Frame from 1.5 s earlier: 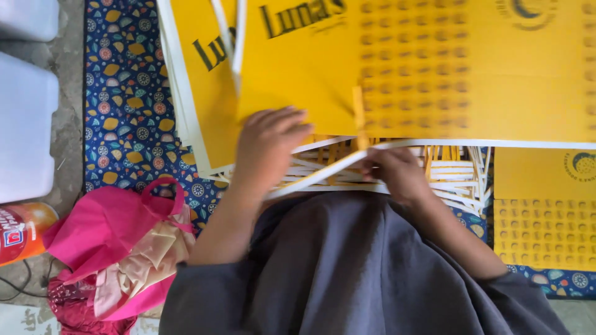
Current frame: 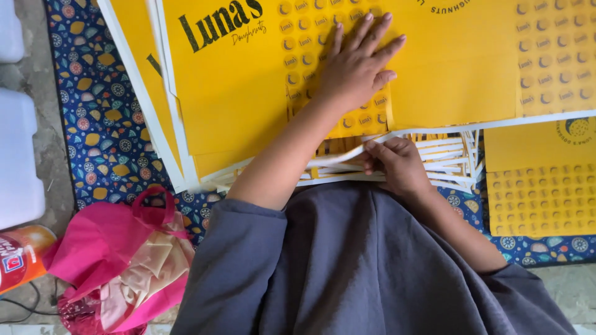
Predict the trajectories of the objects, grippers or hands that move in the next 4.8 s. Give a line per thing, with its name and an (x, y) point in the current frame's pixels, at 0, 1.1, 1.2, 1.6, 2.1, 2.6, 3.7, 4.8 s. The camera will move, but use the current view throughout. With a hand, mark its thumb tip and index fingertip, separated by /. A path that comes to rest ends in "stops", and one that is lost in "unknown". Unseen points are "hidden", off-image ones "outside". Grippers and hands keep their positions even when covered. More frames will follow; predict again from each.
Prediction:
yellow Luna's doughnut box sheet: (419, 51) (366, 44) (361, 44) (352, 36) (348, 28) (325, 16) outside outside
white paper edge strip: (382, 139) (410, 129) (417, 129) (431, 135) (423, 146) (458, 154) (478, 131) (511, 64)
left hand: (396, 72)/(402, 36) (330, 68)/(339, 40) (319, 73)/(331, 48) (374, 41)/(385, 11) (430, 19)/outside (396, 34)/outside (392, 47)/(402, 8) (394, 55)/(404, 15)
right hand: (371, 144)/(365, 154) (429, 134)/(409, 137) (458, 125)/(430, 129) (441, 128)/(431, 137) (428, 144)/(418, 151) (491, 144)/(477, 150) (477, 139)/(471, 142) (521, 52)/(517, 52)

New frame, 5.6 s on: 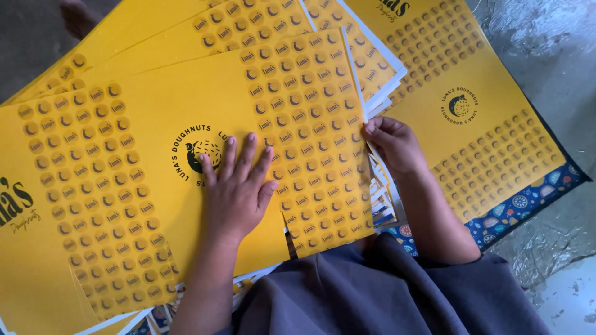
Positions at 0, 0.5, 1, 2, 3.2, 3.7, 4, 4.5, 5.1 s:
yellow Luna's doughnut box sheet: (205, 160) (203, 162) (203, 158) (192, 149) (486, 93) (472, 93) (475, 93) (385, 220) (385, 220)
yellow Luna's doughnut box sheet: (191, 42) (191, 42) (191, 42) (191, 42) (191, 42) (191, 42) (191, 42) (191, 42) (195, 174)
white paper edge strip: (366, 123) (391, 107) (375, 103) hidden hidden hidden hidden hidden hidden
left hand: (277, 183)/(273, 148) (276, 183)/(271, 148) (276, 182)/(272, 149) (297, 249)/(284, 194) (445, 136)/(442, 138) (408, 148)/(413, 148) (409, 151)/(411, 152) (463, 186)/(477, 155) (170, 288)/(139, 267)
right hand: (364, 127)/(365, 130) (387, 118)/(388, 121) (375, 115)/(384, 106) (338, 142)/(353, 137) (504, 190)/(503, 195) (510, 189)/(517, 194) (508, 191)/(524, 193) (481, 157)/(495, 150) (382, 176)/(395, 146)

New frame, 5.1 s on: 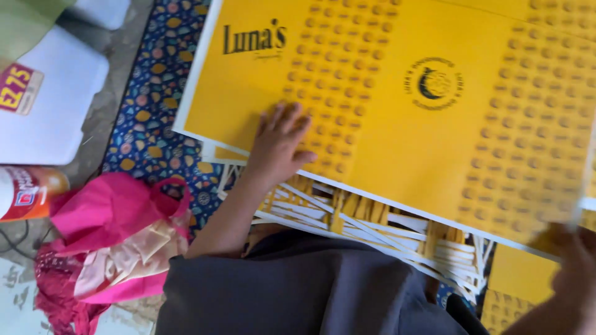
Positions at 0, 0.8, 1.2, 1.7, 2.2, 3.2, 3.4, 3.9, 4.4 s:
yellow Luna's doughnut box sheet: (430, 86) (389, 86) (378, 77) (388, 94) (390, 94) (409, 115) (405, 114) (414, 114) (380, 112)
white paper edge strip: (197, 65) (212, 43) (242, 115) (317, 178) (355, 172) (383, 179) (381, 177) (385, 176) (366, 172)
left hand: (316, 153)/(308, 118) (260, 125)/(255, 101) (282, 146)/(284, 113) (306, 185)/(314, 155) (295, 168)/(294, 139) (299, 152)/(319, 138) (346, 136)/(357, 116) (355, 137)/(367, 118) (336, 124)/(347, 105)
right hand: (552, 227)/outside (378, 150)/(392, 125) (405, 122)/(410, 98) (413, 126)/(425, 99) (385, 133)/(394, 106) (322, 170)/(314, 177) (318, 170)/(309, 174) (321, 179)/(315, 180) (353, 175)/(345, 182)

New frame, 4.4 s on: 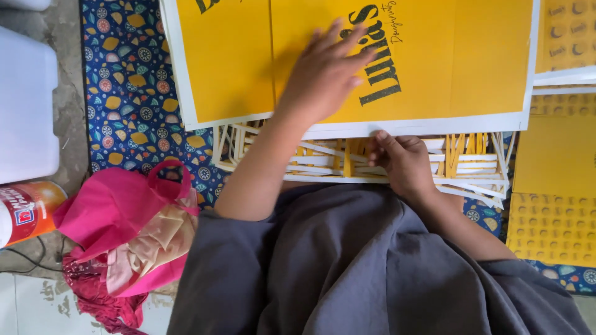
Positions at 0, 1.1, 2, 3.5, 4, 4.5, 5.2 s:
yellow Luna's doughnut box sheet: (405, 58) (384, 46) (343, 58) (447, 60) (446, 46) (430, 54) (427, 63)
white paper edge strip: (410, 127) (422, 138) (382, 167) (292, 46) (299, 52) (290, 71) (274, 77)
left hand: (359, 79)/(371, 54) (403, 83)/(413, 51) (384, 155)/(400, 116) (291, 83)/(309, 70) (322, 130)/(325, 133) (310, 112)/(325, 128) (332, 122)/(339, 135)
right hand: (384, 134)/(375, 143) (444, 139)/(439, 143) (416, 171)/(415, 171) (391, 129)/(382, 128) (421, 95)/(416, 85) (365, 54)/(373, 15) (367, 56)/(374, 21)

